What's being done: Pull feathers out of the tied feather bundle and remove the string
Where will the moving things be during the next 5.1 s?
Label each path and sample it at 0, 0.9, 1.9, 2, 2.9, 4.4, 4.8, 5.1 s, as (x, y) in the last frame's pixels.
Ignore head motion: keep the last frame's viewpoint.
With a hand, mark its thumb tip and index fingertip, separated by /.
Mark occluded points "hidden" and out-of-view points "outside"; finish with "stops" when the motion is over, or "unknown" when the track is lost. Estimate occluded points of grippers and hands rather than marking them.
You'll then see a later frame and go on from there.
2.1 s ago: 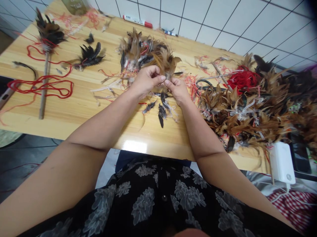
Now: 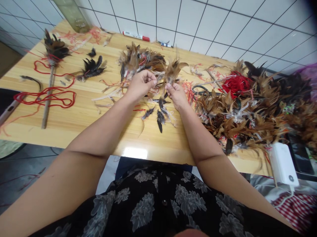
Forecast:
brown feather bundle: (172, 72) (166, 72) (172, 73) (172, 73) (164, 74) (174, 72) stops
left hand: (155, 82)/(153, 81) (165, 87)/(157, 85) (154, 75)/(151, 75) (154, 75)/(152, 76) (159, 85)/(156, 83) (157, 86)/(156, 85) (155, 88)/(157, 86) (157, 88)/(158, 87)
right hand: (159, 78)/(166, 88) (155, 81)/(165, 91) (162, 79)/(166, 89) (162, 79)/(166, 89) (155, 84)/(161, 91) (165, 74)/(168, 87) (163, 77)/(166, 88) (165, 74)/(167, 87)

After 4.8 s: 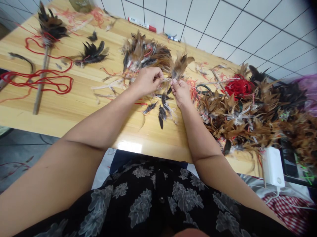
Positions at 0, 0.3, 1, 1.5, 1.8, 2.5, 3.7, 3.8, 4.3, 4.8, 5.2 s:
brown feather bundle: (179, 68) (179, 68) (170, 68) (182, 68) (176, 69) (169, 69) (167, 70) (167, 70) (168, 69) (164, 72) (159, 67)
left hand: (158, 83)/(161, 81) (160, 83)/(162, 82) (163, 83)/(157, 82) (161, 78)/(162, 76) (169, 84)/(164, 82) (167, 79)/(159, 78) (166, 82)/(160, 81) (168, 81)/(161, 80) (167, 82)/(163, 84) (167, 86)/(164, 83) (165, 76)/(158, 76)
right hand: (168, 72)/(169, 84) (171, 70)/(170, 83) (164, 77)/(168, 88) (170, 71)/(173, 83) unknown

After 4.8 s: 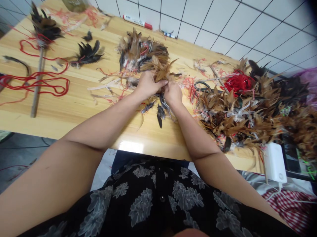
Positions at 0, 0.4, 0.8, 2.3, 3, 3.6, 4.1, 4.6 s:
brown feather bundle: (161, 70) (156, 65) (160, 67) (158, 63) (155, 61) (159, 65) (183, 56) (182, 62)
left hand: (165, 84)/(162, 82) (163, 74)/(155, 74) (163, 82)/(158, 79) (166, 73)/(160, 78) (167, 70)/(158, 76) (168, 80)/(158, 80) (168, 75)/(163, 74) (169, 82)/(167, 82)
right hand: (162, 83)/(161, 89) (156, 79)/(159, 83) (153, 82)/(161, 89) (153, 73)/(162, 84) (156, 70)/(163, 81) (152, 75)/(160, 85) (167, 70)/(168, 71) (167, 63)/(167, 72)

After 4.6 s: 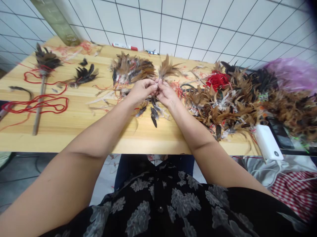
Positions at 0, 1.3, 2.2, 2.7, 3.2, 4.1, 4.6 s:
brown feather bundle: (165, 70) (158, 72) (147, 76) (145, 75) (146, 75) (162, 72) (164, 72)
right hand: (153, 72)/(154, 80) (151, 82)/(154, 86) (147, 89)/(149, 93) (145, 87)/(149, 90) (149, 89)/(150, 91) (155, 82)/(157, 83) (153, 85)/(160, 84)

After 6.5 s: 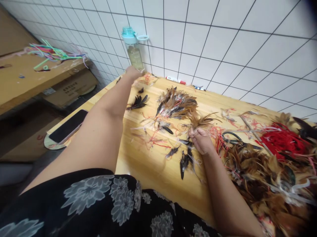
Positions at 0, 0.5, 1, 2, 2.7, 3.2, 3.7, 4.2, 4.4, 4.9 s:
brown feather bundle: (199, 121) (193, 117) (188, 113) (184, 116) (187, 117) (194, 115) stops
pale pink string: hidden (171, 98) (182, 129) (181, 129) (184, 128) (187, 127) (185, 129) (184, 129) (184, 128) (186, 127)
left hand: (143, 77)/(138, 75) (162, 99)/(162, 99) (180, 124)/(182, 123) (183, 127)/(177, 124) (185, 128)/(181, 129) (189, 125)/(180, 126) (188, 123)/(182, 124) (192, 120)/(184, 123) (190, 119)/(183, 122) (187, 128)/(187, 124)

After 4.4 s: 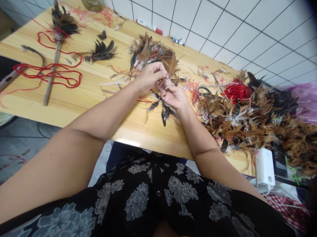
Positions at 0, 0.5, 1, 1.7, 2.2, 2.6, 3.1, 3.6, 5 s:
left hand: (170, 71)/(162, 76) (167, 82)/(167, 77) (167, 83)/(168, 79) (171, 78)/(167, 77) (167, 77)/(166, 72) (168, 79)/(166, 77) (167, 79)/(168, 77) (169, 79)/(167, 76) (163, 77)/(168, 73)

